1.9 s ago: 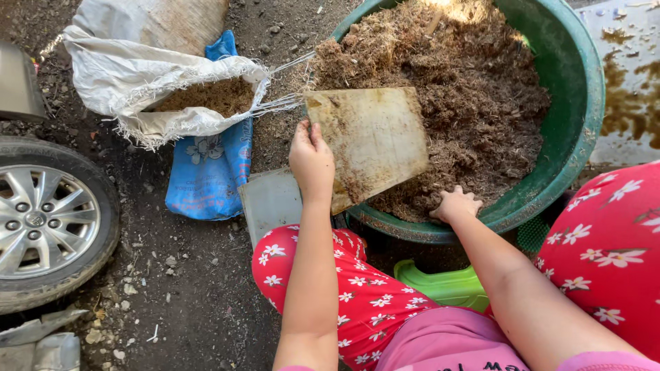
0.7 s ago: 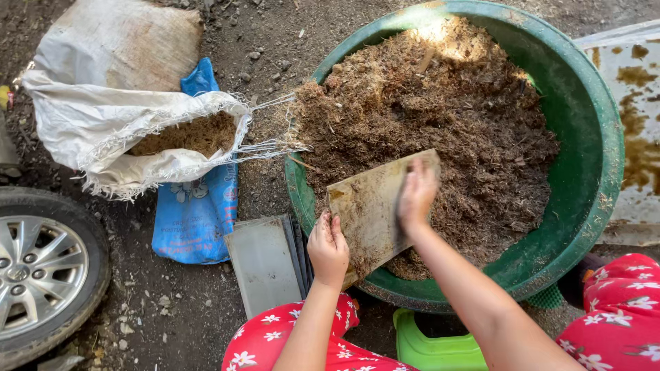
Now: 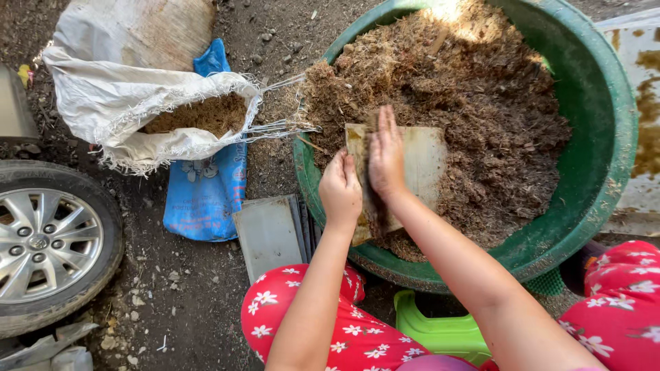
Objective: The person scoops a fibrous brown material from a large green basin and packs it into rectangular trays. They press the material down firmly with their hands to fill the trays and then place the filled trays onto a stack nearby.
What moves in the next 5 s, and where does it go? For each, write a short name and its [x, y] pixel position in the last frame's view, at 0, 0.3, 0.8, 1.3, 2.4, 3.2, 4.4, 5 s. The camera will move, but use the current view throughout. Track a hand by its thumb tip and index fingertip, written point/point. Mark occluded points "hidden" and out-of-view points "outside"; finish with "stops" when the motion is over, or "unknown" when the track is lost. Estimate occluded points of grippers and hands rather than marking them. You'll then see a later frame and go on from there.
translucent rectangular plastic tray sheet: [395, 178] [395, 162] [399, 170] [387, 169] [394, 163] [393, 166] stops
handful of brown fibrous material: hidden [396, 147] [372, 105] hidden [456, 187] [346, 114] [353, 199] [399, 198]
left hand: [349, 157]/[345, 152] [345, 133]/[347, 128] [353, 149]/[350, 135] [333, 151]/[328, 135] [333, 146]/[345, 128] [330, 149]/[341, 134] [335, 149]/[336, 134] [341, 148]/[344, 141]
right hand: [375, 136]/[384, 108] [399, 140]/[408, 136] [368, 112]/[377, 105] [493, 129]/[497, 130] [446, 198]/[455, 183] [346, 128]/[342, 106] [358, 195]/[356, 180] [396, 202]/[396, 198]

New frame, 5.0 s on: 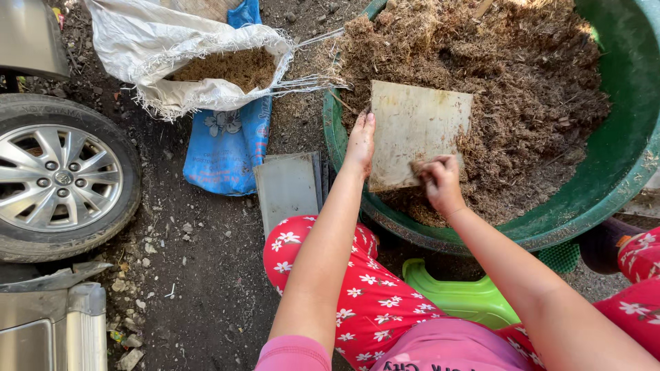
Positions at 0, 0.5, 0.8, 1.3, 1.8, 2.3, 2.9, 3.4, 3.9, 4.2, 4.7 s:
translucent rectangular plastic tray sheet: [418, 134] [421, 130] [417, 129] [416, 130] [410, 137] [404, 145] [418, 134] [414, 134] [406, 149] [391, 145] [375, 151]
handful of brown fibrous material: [422, 167] [388, 179] [381, 177] [377, 175] [418, 145] hidden hidden [411, 139] [426, 135] [434, 133] [448, 129]
left hand: [373, 108]/[374, 105] [375, 103]/[372, 104] [371, 101]/[373, 100] [370, 100]/[371, 98] [367, 112]/[363, 106] [351, 122]/[348, 117] [369, 106]/[367, 102] [367, 107]/[365, 104] [369, 128]/[358, 121] [334, 127]/[330, 118] [322, 142]/[314, 137]
right hand: [418, 171]/[419, 167] [395, 182]/[385, 175] [385, 180]/[381, 172] [386, 179]/[385, 173] [410, 157]/[416, 141] [461, 146]/[474, 127] [476, 172]/[507, 148] [401, 154]/[415, 130] [461, 135]/[474, 116] [460, 156]/[482, 120] [436, 133]/[441, 120]

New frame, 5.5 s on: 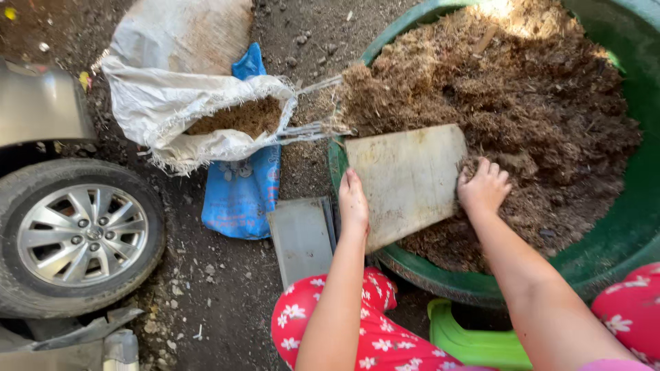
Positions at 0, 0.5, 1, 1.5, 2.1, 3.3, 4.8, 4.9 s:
translucent rectangular plastic tray sheet: [405, 183] [413, 166] [424, 158] [421, 161] [404, 174] [433, 163] [408, 189] [404, 192]
handful of brown fibrous material: [471, 168] [392, 191] [413, 217] [403, 231] [412, 201] hidden [393, 169] [422, 158]
left hand: [350, 171]/[350, 170] [359, 145]/[382, 143] [380, 134]/[399, 132] [374, 139]/[389, 136] [353, 151]/[354, 148] [379, 165]/[394, 160] [348, 185]/[345, 178] [349, 189]/[343, 181]
right hand: [463, 172]/[482, 158] [387, 198]/[399, 190] [406, 224]/[414, 217] [401, 243]/[404, 229] [413, 209]/[416, 198] [473, 250]/[486, 203] [383, 189]/[380, 176] [414, 178]/[410, 167]

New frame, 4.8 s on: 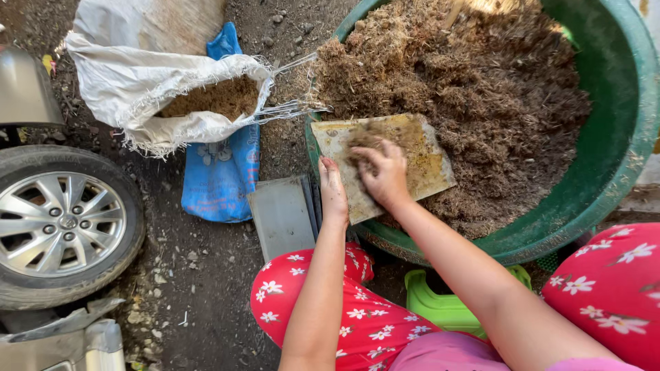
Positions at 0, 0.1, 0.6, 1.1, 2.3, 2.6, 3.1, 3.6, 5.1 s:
translucent rectangular plastic tray sheet: [384, 165] [380, 168] [380, 162] [380, 157] [392, 169] [395, 145] [396, 147] [389, 145] [396, 128]
handful of brown fibrous material: [368, 145] [396, 135] [375, 168] [370, 167] [401, 117] [373, 121] [364, 107] [413, 96] [399, 159]
left hand: [325, 162]/[323, 156] [326, 165]/[321, 159] [335, 153]/[325, 147] [338, 146]/[326, 137] [363, 176]/[348, 161] [357, 136]/[349, 127] [360, 135]/[343, 124] [364, 136]/[351, 123] [352, 110]/[362, 104]
right hand: [360, 165]/[356, 152] [390, 155]/[385, 144] [373, 174]/[371, 163] [371, 169]/[373, 160] [396, 116]/[400, 117] [365, 133]/[367, 122] [351, 119]/[355, 104] [410, 96]/[410, 95] [391, 168]/[393, 160]

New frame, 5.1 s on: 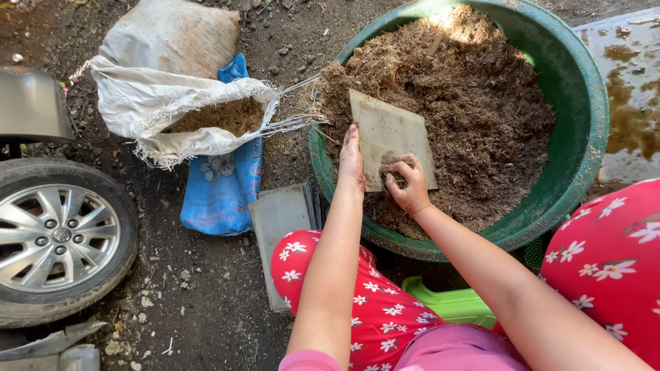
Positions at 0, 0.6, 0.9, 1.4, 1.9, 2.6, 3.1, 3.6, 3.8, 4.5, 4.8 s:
translucent rectangular plastic tray sheet: [391, 141] [394, 143] [395, 142] [389, 152] [371, 173] [371, 159] [378, 172] [370, 180] [380, 181] [377, 186] [363, 191]
handful of brown fibrous material: [394, 168] [383, 170] [381, 184] [362, 180] [409, 172] [425, 164] [437, 157] [450, 149] [454, 146] [470, 135] [391, 140]
left hand: [352, 124]/[360, 122] [357, 125]/[362, 118] [358, 125]/[356, 114] [343, 140]/[344, 133] [324, 171]/[315, 167] [296, 173]/[287, 167] [321, 181]/[313, 178] [320, 191]/[311, 188] [321, 193]/[311, 189] [311, 194]/[303, 192] [311, 193]/[303, 190]
right hand: [387, 176]/[388, 169] [376, 178]/[380, 169] [376, 199]/[375, 190] [357, 187]/[358, 177] [403, 172]/[407, 170] [472, 159]/[493, 138] [432, 163]/[431, 154] [421, 145]/[423, 127] [445, 137]/[448, 119] [460, 127]/[477, 116] [391, 157]/[391, 147]

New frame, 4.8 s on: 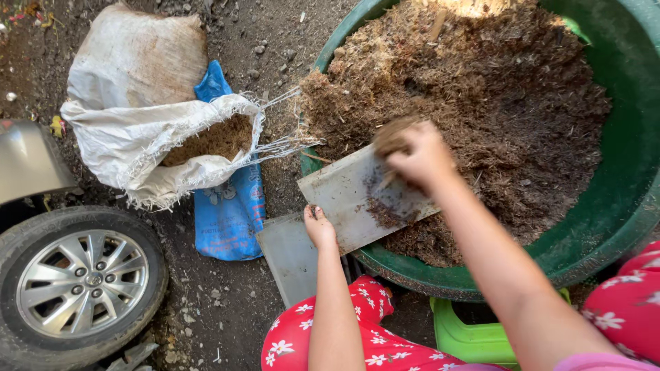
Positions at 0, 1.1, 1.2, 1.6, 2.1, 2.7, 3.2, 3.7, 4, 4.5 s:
translucent rectangular plastic tray sheet: [373, 192] [387, 177] [388, 174] [371, 172] [362, 177] [348, 181] [357, 172] [353, 176] [360, 177] [362, 171]
handful of brown fibrous material: [395, 140] [389, 196] [390, 193] [399, 183] [411, 171] [426, 156] [373, 167] [391, 133] hidden hidden
left hand: [316, 205]/[308, 201] [322, 198]/[314, 194] [321, 199]/[312, 195] [300, 187]/[297, 182] [303, 175]/[294, 169] [293, 188]/[284, 182] [296, 169]/[291, 152] [300, 173]/[302, 160] [296, 173]/[293, 154] [305, 163]/[303, 148]
right hand: [397, 162]/[397, 147] [377, 209]/[377, 184] [375, 214]/[376, 191] [478, 131]/[485, 109] [475, 165]/[503, 148] [406, 184]/[423, 171] [362, 173]/[366, 158] [378, 136]/[379, 122] [443, 117]/[470, 97] [439, 139]/[468, 117]

